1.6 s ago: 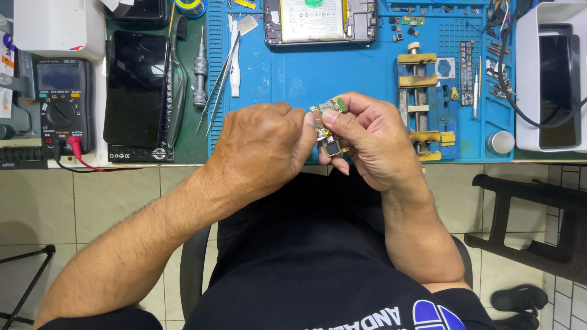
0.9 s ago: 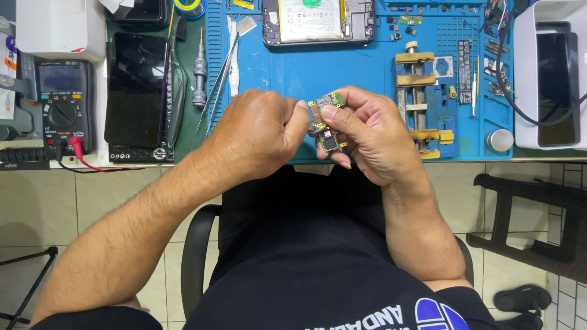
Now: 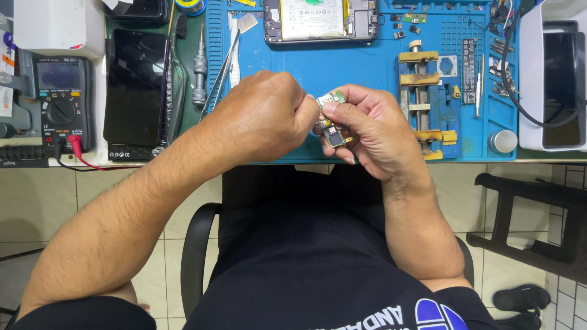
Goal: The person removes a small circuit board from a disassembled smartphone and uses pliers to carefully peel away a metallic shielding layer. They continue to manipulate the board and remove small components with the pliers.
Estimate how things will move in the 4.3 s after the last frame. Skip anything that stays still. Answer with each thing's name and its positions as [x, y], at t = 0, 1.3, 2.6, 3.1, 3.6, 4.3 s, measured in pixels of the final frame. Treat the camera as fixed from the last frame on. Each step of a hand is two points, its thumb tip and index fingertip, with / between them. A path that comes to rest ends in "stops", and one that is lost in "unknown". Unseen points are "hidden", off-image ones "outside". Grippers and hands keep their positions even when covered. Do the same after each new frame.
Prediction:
small black-handled pliers: [317, 127] [297, 128] [296, 124] [297, 125] [311, 127] [291, 133]
left hand: [306, 102]/[273, 125] [308, 121]/[304, 113] [305, 127]/[317, 115] [326, 132]/[295, 114] [304, 123]/[287, 134] [312, 125]/[293, 136]
right hand: [322, 105]/[322, 112] [340, 105]/[329, 85] [347, 109]/[324, 86] [346, 115]/[335, 76] [345, 114]/[334, 78] [340, 117]/[345, 65]

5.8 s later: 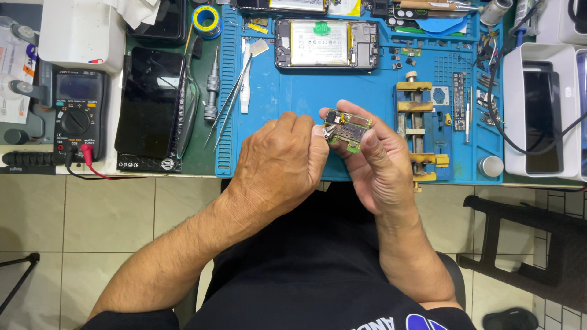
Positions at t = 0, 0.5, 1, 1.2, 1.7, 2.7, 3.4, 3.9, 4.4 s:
small green circuit board: [348, 130] [344, 131] [341, 132] [341, 133] [336, 136] [360, 136] [358, 130] [356, 132] [354, 133]
small black-handled pliers: [328, 132] [328, 131] [326, 131] [327, 133] [325, 135] [310, 158] [335, 132] stops
left hand: [319, 130]/[305, 143] [319, 130]/[305, 140] [320, 133]/[305, 142] [322, 134]/[308, 142] [318, 139]/[304, 150] [301, 152]/[284, 180] [329, 131]/[313, 141] stops
right hand: [367, 136]/[340, 106] [359, 140]/[338, 108] [352, 147]/[340, 106] [350, 154]/[341, 108] [334, 165]/[340, 115] [350, 169]/[373, 113] [387, 130]/[346, 112] [375, 142]/[345, 109] [369, 154]/[351, 106]

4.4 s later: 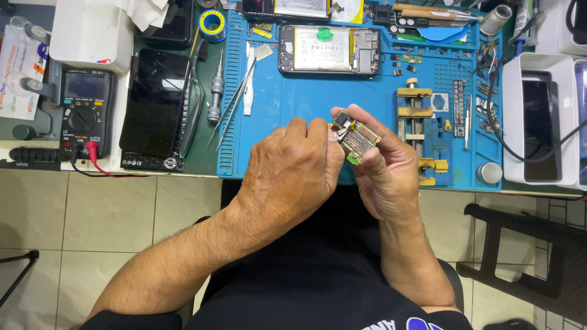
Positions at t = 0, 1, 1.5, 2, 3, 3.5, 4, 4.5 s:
small green circuit board: [355, 137] [352, 138] [351, 138] [344, 147] [338, 160] [352, 147] [356, 141] [357, 142]
small black-handled pliers: [338, 135] [338, 136] [339, 137] [333, 143] [329, 156] [318, 142] [314, 136] [318, 141]
left hand: [332, 138]/[316, 147] [336, 140]/[318, 146] [332, 141]/[318, 157] [324, 157]/[313, 165] [313, 164]/[299, 181] [307, 143]/[292, 163] [304, 135]/[290, 152] [309, 140]/[293, 153]
right hand: [369, 157]/[352, 111] [365, 161]/[351, 112] [355, 167]/[354, 112] [341, 176]/[348, 127] [331, 193]/[345, 140] [367, 169]/[359, 112] [394, 127]/[339, 126] [389, 120]/[335, 133]

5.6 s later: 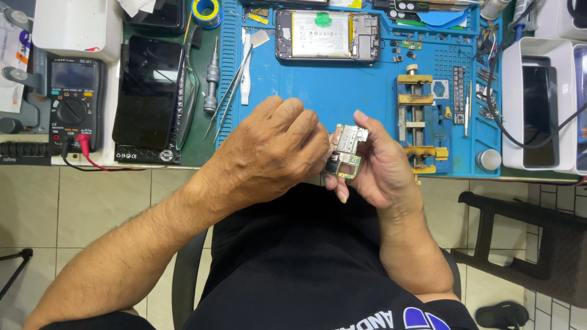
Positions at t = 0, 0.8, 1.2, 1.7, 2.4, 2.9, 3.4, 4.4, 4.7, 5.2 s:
small green circuit board: [345, 150] [338, 151] [339, 148] [340, 149] [337, 148] [344, 145] [346, 140] [345, 141] [346, 139] [347, 135]
small black-handled pliers: [330, 147] hidden hidden [321, 147] [316, 148] [315, 142] [319, 144] [326, 136] [331, 133] [329, 131]
left hand: [325, 134]/[306, 145] [310, 136]/[295, 156] [314, 135]/[291, 151] [315, 137]/[291, 148] [305, 131]/[289, 150] [301, 121]/[283, 149] [307, 131]/[289, 144] [313, 119]/[314, 139] [321, 115]/[305, 136] [319, 115]/[306, 132]
right hand: [358, 114]/[329, 143] [337, 146]/[317, 119] [339, 145]/[315, 125] [343, 146]/[317, 124] [341, 147]/[315, 127] [351, 142]/[323, 126] [352, 136]/[327, 123] [345, 131]/[317, 119] [347, 128]/[322, 120] [356, 119]/[324, 113]

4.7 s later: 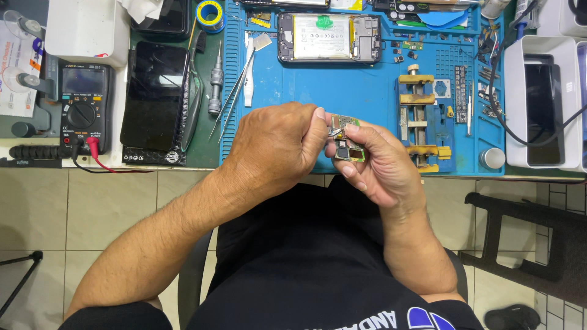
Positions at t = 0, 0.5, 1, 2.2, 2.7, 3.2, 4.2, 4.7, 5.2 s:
small green circuit board: [348, 138] [349, 134] [347, 130] [351, 133] [350, 128] [356, 126] [350, 132] [351, 135] [348, 137]
small black-handled pliers: [332, 133] [331, 130] [323, 124] [311, 122] [312, 140] [302, 134] [331, 133] stops
left hand: [323, 115]/[307, 136] [320, 115]/[308, 132] [311, 109]/[296, 134] [296, 109]/[283, 134] [332, 145]/[306, 145] [321, 137]/[313, 143] [322, 133]/[314, 142] [330, 131]/[320, 136] [327, 132]/[321, 132]
right hand: [349, 127]/[324, 121] [358, 119]/[326, 114] [360, 115]/[322, 109] [376, 125]/[339, 110] [371, 127]/[340, 104] [380, 120]/[343, 107] [368, 147]/[351, 106] [361, 156]/[351, 111] [358, 159]/[349, 112]

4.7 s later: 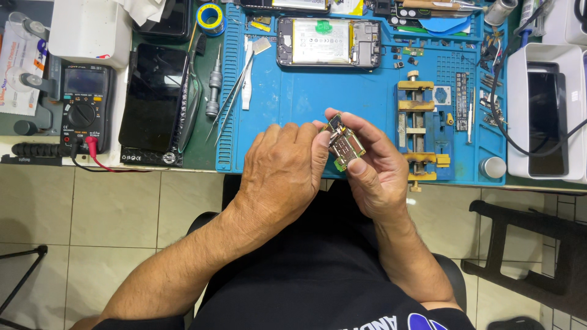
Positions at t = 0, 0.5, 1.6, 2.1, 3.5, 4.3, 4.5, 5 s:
small black-handled pliers: [331, 138] [329, 140] [326, 139] [310, 146] [331, 137] stops
left hand: [324, 138]/[315, 142] [320, 139]/[316, 138] [315, 131]/[308, 145] [329, 144]/[306, 160] [324, 139]/[314, 141] [324, 139]/[310, 149] [325, 140]/[310, 149] [320, 133]/[306, 151]
right hand: [353, 164]/[346, 118] [351, 167]/[344, 119] [342, 169]/[339, 120] [352, 163]/[346, 116] [344, 166]/[342, 117] [343, 168]/[341, 118] stops

